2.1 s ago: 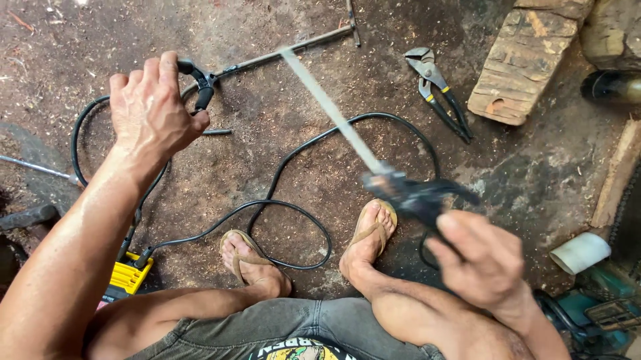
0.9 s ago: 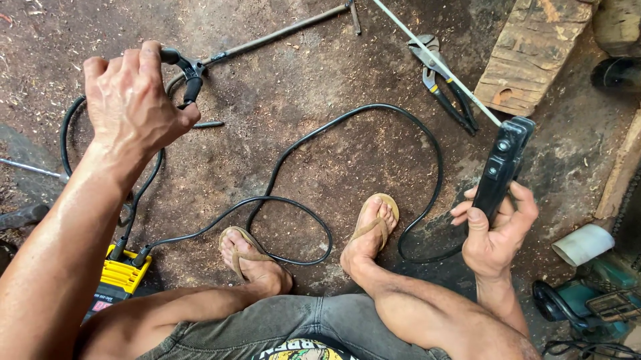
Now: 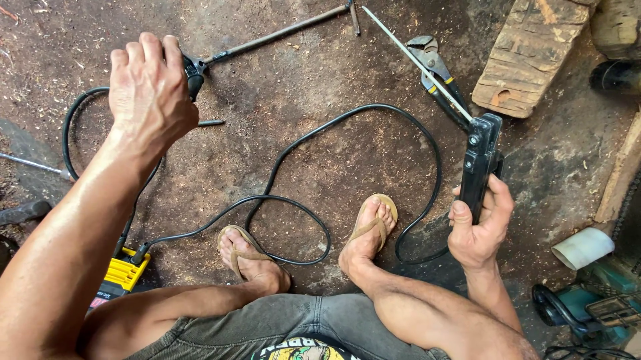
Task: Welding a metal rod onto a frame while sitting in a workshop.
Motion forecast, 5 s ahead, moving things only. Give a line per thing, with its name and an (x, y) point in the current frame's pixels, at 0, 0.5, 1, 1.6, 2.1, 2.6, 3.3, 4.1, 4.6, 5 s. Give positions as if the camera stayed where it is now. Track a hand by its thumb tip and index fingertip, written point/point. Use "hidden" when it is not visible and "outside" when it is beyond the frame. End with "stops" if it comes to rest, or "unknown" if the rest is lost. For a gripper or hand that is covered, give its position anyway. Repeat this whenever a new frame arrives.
black electrode holder with welding rod: (479, 167) (473, 165) (467, 163) (459, 159) (459, 159) (446, 173) (443, 178) (434, 174) stops
left hand: (168, 95)/(157, 42) (169, 96)/(154, 52) (171, 94)/(154, 55) (168, 95)/(154, 56) (171, 94)/(156, 55) (171, 95)/(155, 53) (171, 94)/(161, 50) stops
right hand: (457, 203)/(494, 178) (451, 202)/(489, 176) (447, 197)/(483, 174) (441, 193)/(473, 171) (441, 193)/(474, 170) (433, 199)/(463, 179) (433, 205)/(456, 185) (427, 201)/(449, 179) stops

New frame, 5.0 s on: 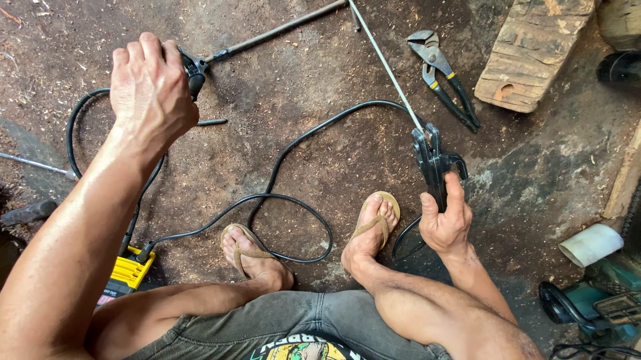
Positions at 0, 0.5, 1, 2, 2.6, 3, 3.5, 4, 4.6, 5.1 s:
black electrode holder with welding rod: (433, 166) (516, 126) (465, 77) (456, 70) stops
short straight metal rod: (356, 15) (356, 15) (356, 15) (345, 6) (346, 6) (345, 2) (346, 1) outside (337, 9) (342, 2)
left hand: (167, 95)/(156, 50) (167, 96)/(162, 39) (204, 107)/(161, 20) (190, 91)/(169, 25) (201, 99)/(174, 13) (194, 89)/(178, 8) (193, 86)/(178, 6) (167, 60)/(104, 3) (157, 57)/(114, 30) (180, 105)/(147, 25)
right hand: (424, 195)/(447, 173) (485, 157)/(521, 137) (459, 99)/(470, 93) (347, 19)/(357, 23) (346, 24)/(355, 12) (348, 22)/(354, 11) (348, 22)/(354, 15) (361, 22)/(364, 25) (351, 40)/(357, 33) (349, 23)/(354, 24)

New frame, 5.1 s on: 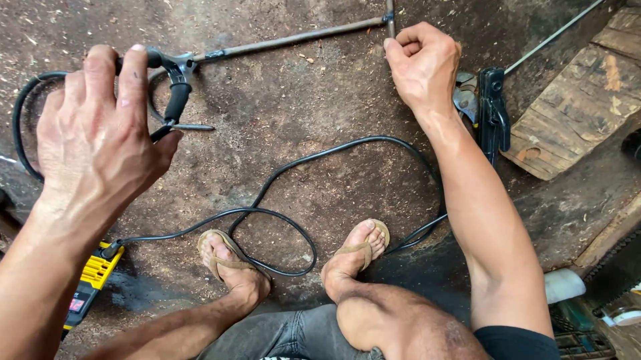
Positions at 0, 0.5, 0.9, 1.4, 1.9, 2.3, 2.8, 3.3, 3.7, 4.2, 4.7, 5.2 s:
black electrode holder with welding rod: (492, 115) (492, 115) (492, 115) (492, 115) (492, 115) (492, 115) (504, 103) (525, 92) (450, 271) (156, 242) (203, 265) (241, 251)
groove-joint pliers with black and yellow handles: (467, 105) (467, 105) (467, 105) (467, 105) (467, 105) (467, 105) (467, 105) (467, 105) (467, 105) (464, 96) (468, 79) (442, 30)
short straight metal rod: (391, 18) (395, 17) (395, 15) (393, 14) (396, 16) (403, 24) stops
left hand: (176, 138)/(138, 45) (170, 128)/(146, 46) (171, 131)/(148, 50) (172, 129)/(145, 50) (176, 129)/(150, 47) (187, 134)/(138, 36) (172, 153)/(112, 50) (160, 152)/(99, 90) outside/(424, 285) (207, 294)/(203, 277) (224, 313)/(206, 304) (255, 299)/(244, 276)
right hand: (391, 40)/(397, 41) (387, 39)/(396, 41) (385, 37)/(395, 40) (384, 37)/(395, 36) (385, 37)/(395, 39) (411, 55)/(435, 34) (517, 142)/(547, 107) (506, 131)/(577, 98) (422, 285)/(513, 324) (457, 150)/(506, 123) (455, 133)/(485, 117) (440, 92)/(472, 49)

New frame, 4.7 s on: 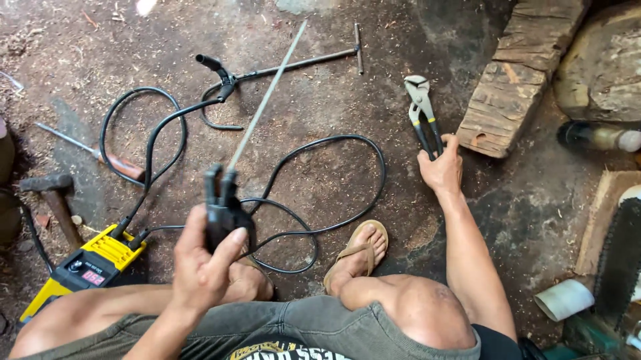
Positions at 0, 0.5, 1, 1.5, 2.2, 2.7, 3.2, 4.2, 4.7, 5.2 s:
black electrode holder with welding rod: (224, 212) (257, 210) (267, 208) (281, 179) (283, 168) (287, 171) (292, 170) (478, 204) (421, 202) (417, 188)
groove-joint pliers with black and yellow handles: (423, 115) (395, 79) (388, 79) (392, 77) (391, 75) (390, 75) (389, 75) (390, 85) stops
left hand: (239, 233)/(226, 223) (264, 232)/(257, 210) (273, 229)/(264, 208) (297, 204)/(284, 186) (293, 183)/(286, 177) (296, 188)/(287, 178) (301, 187)/(292, 178) (385, 251)/(392, 207) (191, 116)/(157, 80) (215, 117)/(203, 94)
right hand: (423, 152)/(442, 138) (403, 116)/(416, 86) (398, 116)/(409, 85) (404, 113)/(411, 82) (403, 109)/(412, 80) (401, 111)/(409, 81) (400, 110)/(407, 80) (451, 235)/(499, 208) (416, 224)/(432, 204) (410, 209)/(427, 189)

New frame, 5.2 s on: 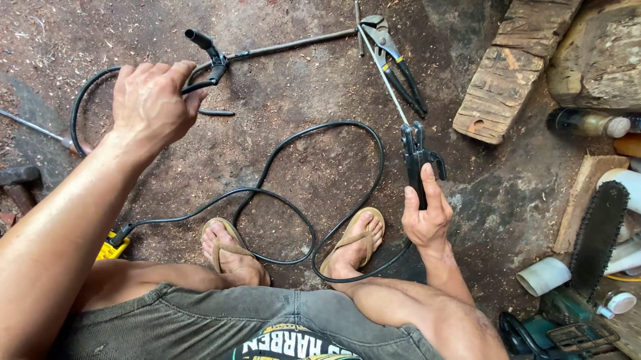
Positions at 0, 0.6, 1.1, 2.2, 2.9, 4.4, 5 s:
black electrode holder with welding rod: (418, 165) (419, 164) (419, 163) (421, 161) (420, 162) (449, 172) (492, 182)
short straight metal rod: (359, 29) (359, 29) (359, 29) (359, 29) (359, 29) (359, 29) (359, 42)
left hand: (204, 94)/(190, 69) (202, 87)/(191, 96) (203, 85)/(195, 94) (203, 86)/(194, 100) (204, 88)/(195, 99) (218, 85)/(196, 82) (328, 26)/(331, 24)
right hand: (410, 188)/(427, 166) (411, 186)/(429, 165) (414, 189)/(433, 166) (413, 186)/(431, 163) (413, 186)/(431, 163) (431, 197)/(458, 176) (472, 204)/(511, 182)

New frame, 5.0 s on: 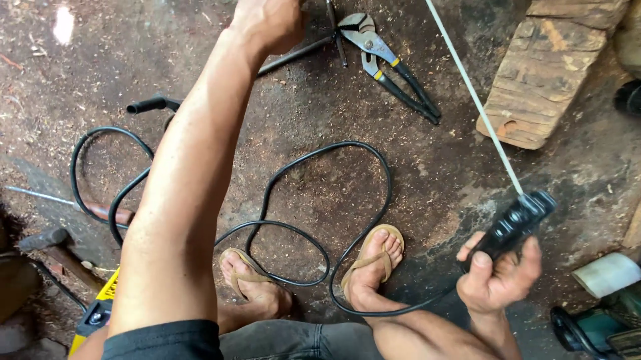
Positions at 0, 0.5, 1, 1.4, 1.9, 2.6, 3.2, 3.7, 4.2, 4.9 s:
black electrode holder with welding rod: (508, 231) (503, 231) (502, 233) (497, 232) (511, 235) (518, 231) (526, 228) (531, 223) (455, 116) (431, 115)
groove-joint pliers with black and yellow handles: (385, 64) (385, 64) (385, 64) (385, 64) (390, 65) (384, 78) (374, 82) (369, 82) (328, 59) (328, 59)
short straight metal rod: (337, 33) (343, 39) (339, 37) (339, 37) (339, 37) (339, 37) (339, 37) (339, 37) (339, 37) (310, 42)
left hand: (294, 12)/(299, 6) (305, 21)/(310, 24) unknown
right hand: (480, 254)/(533, 239) (479, 257)/(531, 236) (478, 258)/(529, 237) (473, 258)/(525, 239) (483, 260)/(540, 242) (490, 257)/(542, 241) (497, 253)/(550, 239) (500, 242)/(556, 228) (464, 138)/(501, 120) (317, 75)/(324, 62)

